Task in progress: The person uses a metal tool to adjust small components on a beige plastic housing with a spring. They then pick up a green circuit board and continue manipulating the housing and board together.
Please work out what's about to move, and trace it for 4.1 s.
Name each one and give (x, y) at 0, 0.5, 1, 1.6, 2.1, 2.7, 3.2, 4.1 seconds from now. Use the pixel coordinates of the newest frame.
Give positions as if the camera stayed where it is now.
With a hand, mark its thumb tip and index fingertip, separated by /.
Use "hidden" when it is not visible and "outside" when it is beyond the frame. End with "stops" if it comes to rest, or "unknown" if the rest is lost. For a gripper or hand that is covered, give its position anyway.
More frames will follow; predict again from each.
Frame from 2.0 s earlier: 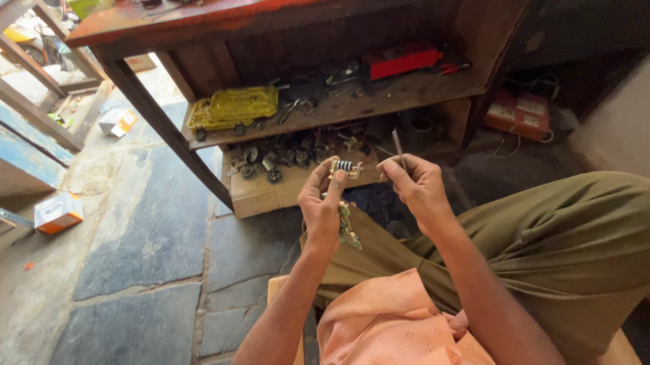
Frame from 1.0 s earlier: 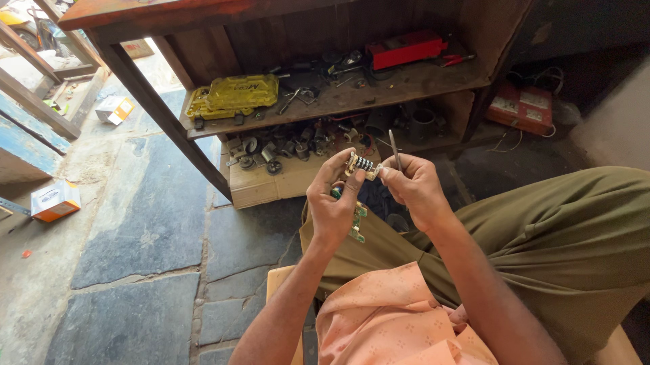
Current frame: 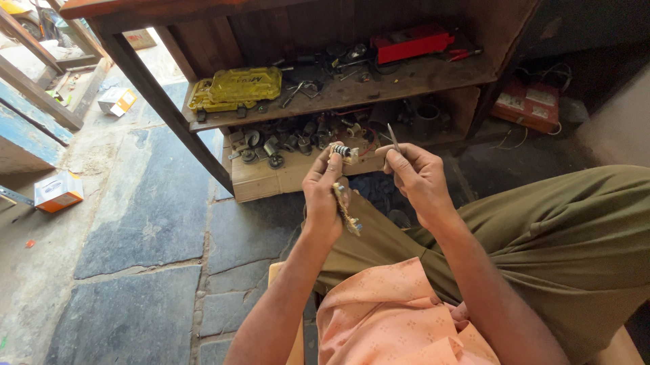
beige plastic housing with spring: (343, 153) (361, 160) (370, 159) (376, 162) (376, 161) (383, 171) (380, 166) (379, 164)
green circuit board: (346, 210) (358, 212) stops
left hand: (335, 155)/(341, 145) (364, 165)/(353, 144) (371, 173)/(363, 141) (373, 175)/(373, 143) (372, 175)/(373, 144) (376, 180)/(380, 150) (373, 176)/(378, 147) (374, 175)/(372, 147)
right hand: (392, 154)/(379, 152) (379, 163)/(374, 152) (382, 164)/(373, 155) (380, 169)/(375, 164) (383, 167)/(380, 163) (389, 169)/(388, 169) (384, 172)/(385, 168) (380, 175)/(382, 171)

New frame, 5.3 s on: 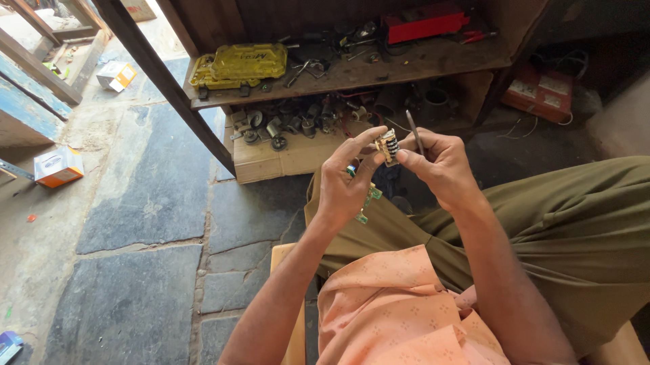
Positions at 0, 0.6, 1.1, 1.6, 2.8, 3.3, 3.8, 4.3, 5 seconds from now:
thin metal tool: (415, 134) (424, 136) (409, 139) (403, 149) (411, 140) (409, 140) (431, 136) (413, 136) (413, 145)

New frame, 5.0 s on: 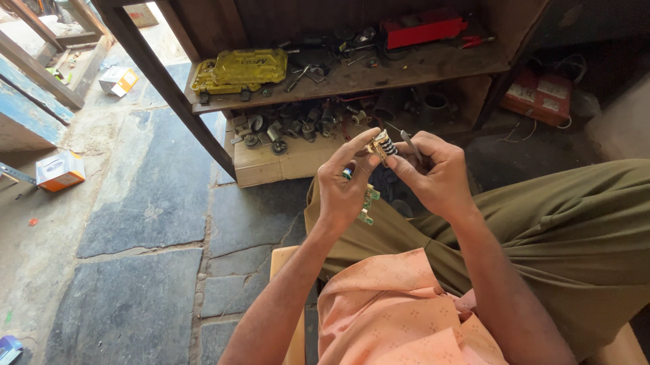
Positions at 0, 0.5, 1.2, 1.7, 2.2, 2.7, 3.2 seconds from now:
thin metal tool: (412, 147) (423, 145) (405, 140) (420, 144) (426, 145) (407, 141) (423, 138)
left hand: (381, 155)/(374, 128) (385, 160)/(378, 131) (382, 158)/(375, 129) (387, 163)/(382, 132) (384, 163)/(381, 132) (388, 162)/(383, 132) (389, 167)/(387, 137)

